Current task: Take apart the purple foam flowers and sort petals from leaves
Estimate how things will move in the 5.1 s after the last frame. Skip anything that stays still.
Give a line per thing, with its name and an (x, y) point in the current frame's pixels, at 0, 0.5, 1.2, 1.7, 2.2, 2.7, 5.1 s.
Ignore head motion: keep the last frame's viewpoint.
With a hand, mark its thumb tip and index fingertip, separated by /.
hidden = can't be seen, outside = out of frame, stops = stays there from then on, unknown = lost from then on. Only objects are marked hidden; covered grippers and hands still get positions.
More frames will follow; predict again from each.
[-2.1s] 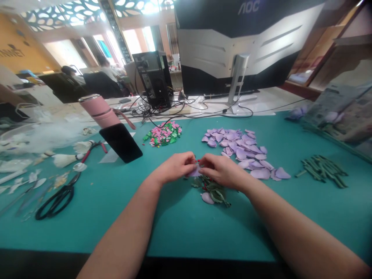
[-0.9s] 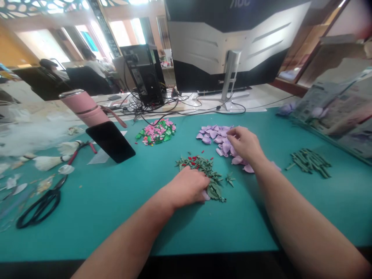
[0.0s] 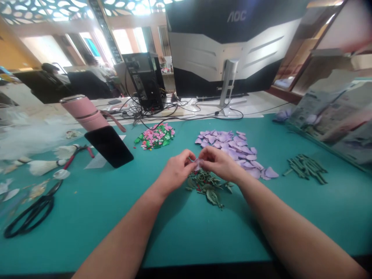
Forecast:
purple foam petal: (197, 164) (226, 146) hidden hidden hidden hidden hidden
pile of green leaves and sepals: (207, 184) (207, 184) (204, 185) (195, 187) (191, 185) (199, 183) (201, 182)
left hand: (198, 164)/(197, 162) (188, 157)/(189, 154) (195, 158)/(195, 151) (193, 158)/(195, 152) (193, 160)/(196, 154) (196, 195)/(199, 176) outside
right hand: (199, 164)/(201, 161) (225, 145)/(219, 143) (201, 163)/(197, 152) (203, 205)/(202, 169) (203, 172)/(199, 159) (208, 190)/(199, 178) (312, 155)/(308, 152)

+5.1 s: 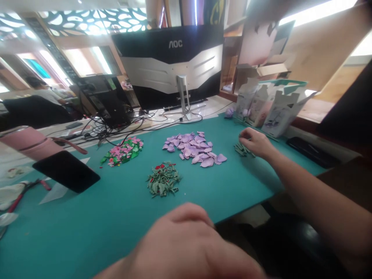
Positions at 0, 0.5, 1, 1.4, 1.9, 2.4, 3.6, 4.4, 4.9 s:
left hand: (197, 245)/(202, 225) (178, 174)/(185, 173) (173, 161)/(176, 158) (162, 160)/(161, 160) (162, 166)/(165, 164) (159, 164)/(161, 160) (159, 166)/(164, 162) (161, 166)/(164, 165) (161, 167)/(164, 165)
right hand: (241, 140)/(239, 138) (210, 165)/(208, 166) (187, 157)/(184, 159) (162, 160)/(164, 157) (167, 157)/(165, 157) (176, 165)/(175, 167) (167, 161)/(165, 161) (167, 163)/(167, 165) (167, 163)/(167, 166)

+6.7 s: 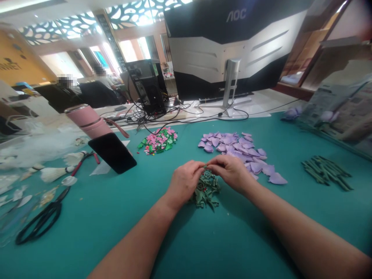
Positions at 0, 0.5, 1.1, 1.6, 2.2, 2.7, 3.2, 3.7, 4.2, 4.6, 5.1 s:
small green connector: (205, 166) (202, 162) (193, 155) (191, 153) (186, 150) (189, 152) (190, 150) (190, 151) (193, 154) (193, 155) (194, 157)
small red pin: (206, 165) (203, 159) (192, 151) (190, 149) (185, 147) (188, 148) (189, 146) (189, 147) (193, 150) (194, 153) (195, 154)
green stem tube: hidden hidden hidden hidden hidden hidden hidden hidden hidden (232, 143) (215, 152)
left hand: (203, 169)/(207, 168) (201, 165)/(204, 164) (194, 157)/(196, 157) (192, 156)/(194, 155) (187, 153)/(189, 153) (193, 154)/(191, 152) (194, 154)/(190, 152) (195, 154)/(191, 152) (196, 157)/(194, 156) (195, 161)/(194, 158) (196, 161)/(195, 159)
right hand: (208, 166)/(207, 168) (212, 161)/(207, 160) (219, 165)/(216, 167) (211, 190)/(211, 190) (214, 200)/(213, 191) (213, 176)/(215, 171) (328, 155)/(317, 155) (317, 173)/(314, 173) (312, 176)/(312, 176) (235, 146)/(232, 143) (214, 148)/(216, 151)

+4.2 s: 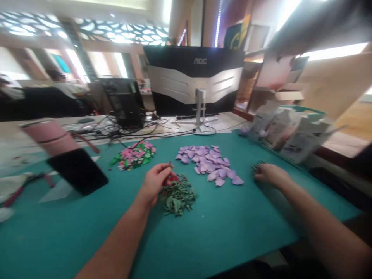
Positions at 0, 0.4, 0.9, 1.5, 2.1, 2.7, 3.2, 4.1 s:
small green connector: (171, 166) (170, 168) (172, 169) (178, 170) (180, 172) stops
small red pin: (170, 163) (171, 165) (173, 166) (179, 168) (181, 171) hidden hidden hidden
green stem tube: hidden (202, 155) (189, 164) (191, 163) (184, 168) (184, 171) stops
left hand: (174, 168)/(172, 169) (172, 172)/(172, 170) (174, 172)/(173, 171) (179, 174)/(179, 171) (181, 176)/(181, 174) stops
right hand: (258, 176)/(258, 177) (204, 157)/(202, 155) (188, 159)/(190, 162) (190, 157)/(192, 159) (185, 162)/(187, 165) (184, 164)/(186, 166) (182, 166)/(184, 168) (181, 169)/(183, 171)

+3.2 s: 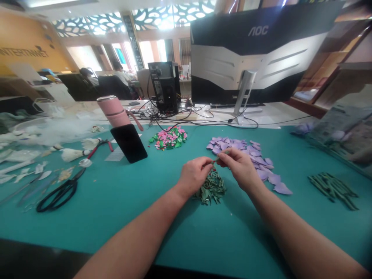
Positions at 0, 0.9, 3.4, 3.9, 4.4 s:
small green connector: (213, 163) (213, 163) (193, 144) (194, 146) (198, 150)
green stem tube: (216, 160) (215, 161) (198, 139) (200, 141) (203, 146)
left hand: (213, 166)/(215, 165) (212, 166)/(213, 165) (194, 147)/(193, 148) (194, 148)/(194, 150) (198, 153)/(200, 152)

